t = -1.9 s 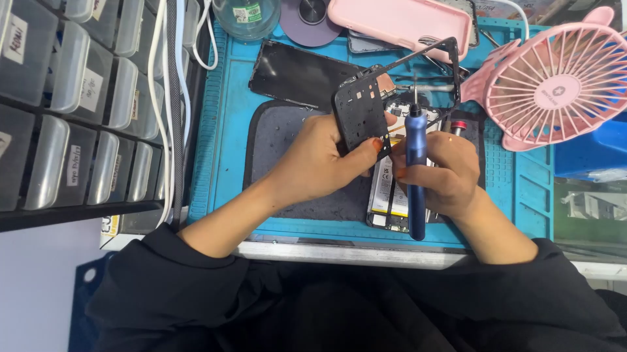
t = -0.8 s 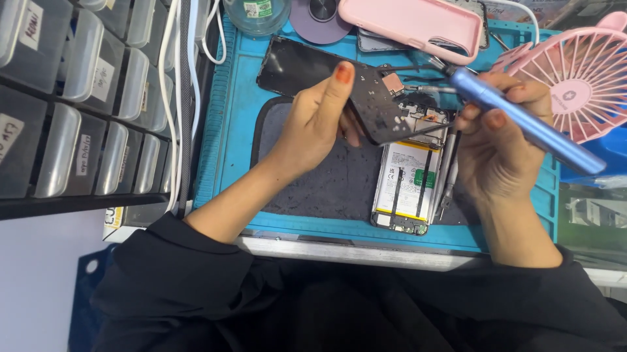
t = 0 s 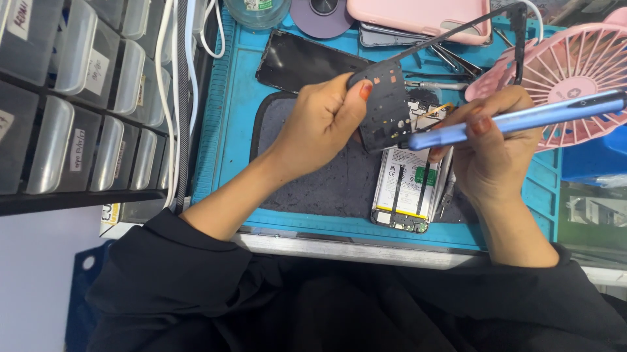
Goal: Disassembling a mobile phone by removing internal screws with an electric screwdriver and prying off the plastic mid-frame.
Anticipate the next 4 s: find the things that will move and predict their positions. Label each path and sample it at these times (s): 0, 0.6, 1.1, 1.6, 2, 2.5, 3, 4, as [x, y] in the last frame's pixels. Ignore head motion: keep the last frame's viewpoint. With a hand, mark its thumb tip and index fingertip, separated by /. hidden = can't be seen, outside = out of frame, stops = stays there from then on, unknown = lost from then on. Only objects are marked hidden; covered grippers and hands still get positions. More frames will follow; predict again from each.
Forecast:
blue electric screwdriver: [514, 121] [544, 109] [520, 110] [485, 112] [490, 108] [498, 101] [511, 174] [509, 207]
black plastic phone mid-frame: [390, 102] [370, 139] stops
left hand: [366, 87]/[342, 118] [355, 93]/[339, 105] [354, 98]/[342, 113] [354, 94]/[340, 111] [351, 84]/[342, 106] [384, 126]/[385, 115] [394, 132]/[393, 138] [371, 159]/[374, 169]
right hand: [474, 117]/[480, 121] [581, 97]/[545, 70] [559, 86]/[516, 91] [543, 85]/[500, 101] [555, 82]/[507, 97] [573, 78]/[514, 87] [406, 157]/[421, 143] [390, 171]/[410, 167]

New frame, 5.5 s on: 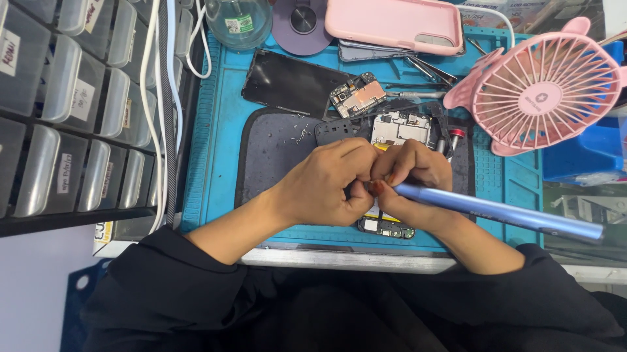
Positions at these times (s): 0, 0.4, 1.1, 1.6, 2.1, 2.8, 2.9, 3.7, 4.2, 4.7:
blue electric screwdriver: [493, 210] [498, 208] [557, 144] [464, 133] [417, 197] [442, 155] [467, 142] [500, 88] [467, 118] [440, 147]
black plastic phone mid-frame: [345, 131] [345, 131] [345, 131] [345, 131] [345, 131] [348, 150] [347, 146] [341, 120] [335, 115] [335, 124]
left hand: [358, 182]/[359, 182] [358, 184]/[359, 182] [358, 139]/[342, 147] [301, 124]/[298, 133] [320, 125]/[306, 129] [342, 190]/[345, 112] [337, 190]/[343, 104] [323, 85]/[339, 103] [311, 65]/[338, 106] [318, 78]/[350, 108]
right hand: [369, 184]/[391, 184] [369, 184]/[392, 183] [440, 128]/[461, 151] [421, 148]/[420, 129] [416, 197]/[407, 196] [456, 141]/[436, 132] [551, 88]/[515, 93] [553, 64]/[501, 75] [469, 99]/[446, 109] [398, 143]/[402, 135]

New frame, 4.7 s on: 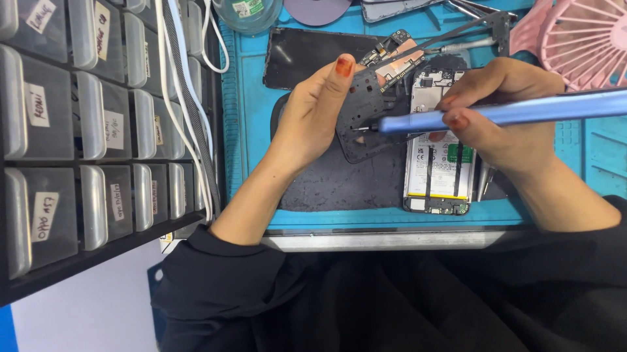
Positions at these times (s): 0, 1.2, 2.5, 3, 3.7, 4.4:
blue electric screwdriver: [502, 114] [506, 105] [509, 113] [512, 109] [509, 113] [544, 105]
black plastic phone mid-frame: [370, 113] [369, 115] [371, 115] [372, 115] [371, 115] [391, 126]
left hand: [344, 60]/[384, 82] [344, 61]/[333, 103] [340, 57]/[388, 82] [340, 58]/[386, 79] [342, 59]/[385, 86] [370, 95]/[378, 76]
right hand: [446, 117]/[450, 105] [467, 96]/[472, 101] [471, 104]/[471, 101] [482, 101]/[481, 99] [478, 99]/[482, 106] [527, 93]/[551, 59]

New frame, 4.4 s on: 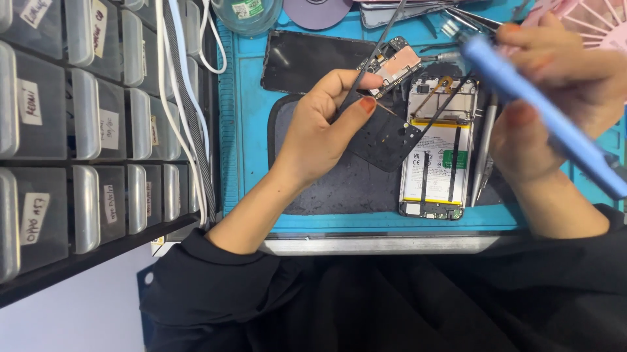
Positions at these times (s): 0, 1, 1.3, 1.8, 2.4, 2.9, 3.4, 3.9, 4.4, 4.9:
blue electric screwdriver: [541, 115] [486, 146] [489, 146] [489, 146] [512, 148] [515, 140] [520, 132] [518, 133] [524, 131] [589, 70]
black plastic phone mid-frame: [390, 132] [390, 133] [392, 132] [392, 132] [383, 135] [388, 147] [388, 148] [387, 149] [388, 151] [405, 121]
left hand: [370, 101]/[378, 82] [374, 102]/[384, 74] [375, 103]/[384, 69] [375, 102]/[387, 70] [373, 103]/[384, 74] [372, 109]/[384, 98] [370, 91]/[390, 95] [370, 93]/[390, 101] [371, 95]/[389, 111] [386, 68]/[415, 44]
right hand: [524, 103]/[547, 71] [444, 132]/[458, 115] [446, 129]/[461, 119] [448, 132]/[462, 122] [471, 132]/[478, 122] [473, 122]/[489, 108] [479, 117]/[494, 100] [477, 117]/[494, 107] [483, 117]/[503, 108] [574, 49]/[573, 28]

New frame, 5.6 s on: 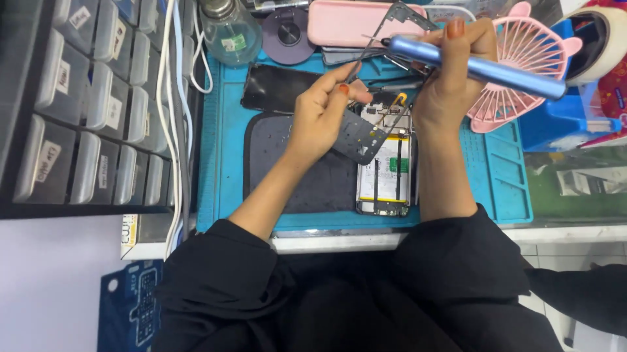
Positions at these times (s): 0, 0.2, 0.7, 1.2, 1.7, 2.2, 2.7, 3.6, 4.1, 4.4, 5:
blue electric screwdriver: [474, 67] [470, 69] [464, 70] [464, 66] [458, 66] [456, 67] [452, 69] [462, 65] [455, 60] [464, 58] [459, 58]
black plastic phone mid-frame: [359, 132] [362, 131] [367, 130] [366, 129] [366, 129] [367, 131] [367, 133] [366, 136] [359, 164] stops
left hand: [345, 85]/[358, 64] [340, 86]/[350, 66] [340, 92]/[348, 64] [338, 91]/[346, 63] [335, 92]/[345, 65] [335, 92]/[345, 67] [333, 91]/[343, 64] [340, 97]/[353, 81] [320, 77]/[335, 69] [320, 80]/[338, 71] [325, 81]/[346, 100]
right hand: [454, 25]/[449, 46] [444, 32]/[442, 49] [436, 36]/[434, 56] [433, 33]/[438, 53] [428, 33]/[430, 57] [423, 39]/[429, 64] [418, 41]/[422, 64] [431, 35]/[435, 57] [425, 33]/[430, 50] [442, 30]/[441, 46] [435, 30]/[436, 49]

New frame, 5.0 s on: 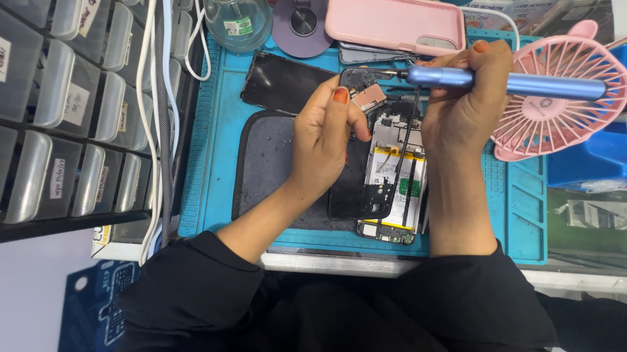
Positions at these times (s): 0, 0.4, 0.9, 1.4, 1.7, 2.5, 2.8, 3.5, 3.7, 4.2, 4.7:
black plastic phone mid-frame: [362, 194] [362, 194] [362, 200] [361, 201] [362, 202] stops
left hand: [340, 93]/[362, 116] [340, 92]/[362, 120] [343, 94]/[366, 104] [346, 96]/[368, 101] [346, 97]/[369, 96] [346, 97]/[367, 111] [348, 98]/[367, 107] [347, 100]/[370, 109] [347, 100]/[370, 111] [349, 99]/[373, 101] [348, 99]/[372, 108]
right hand: [480, 45]/[476, 68] [480, 45]/[477, 72] [474, 47]/[469, 71] [474, 51]/[470, 71] [475, 52]/[470, 72] [489, 52]/[484, 79] [487, 52]/[481, 81] [474, 57]/[469, 78] stops

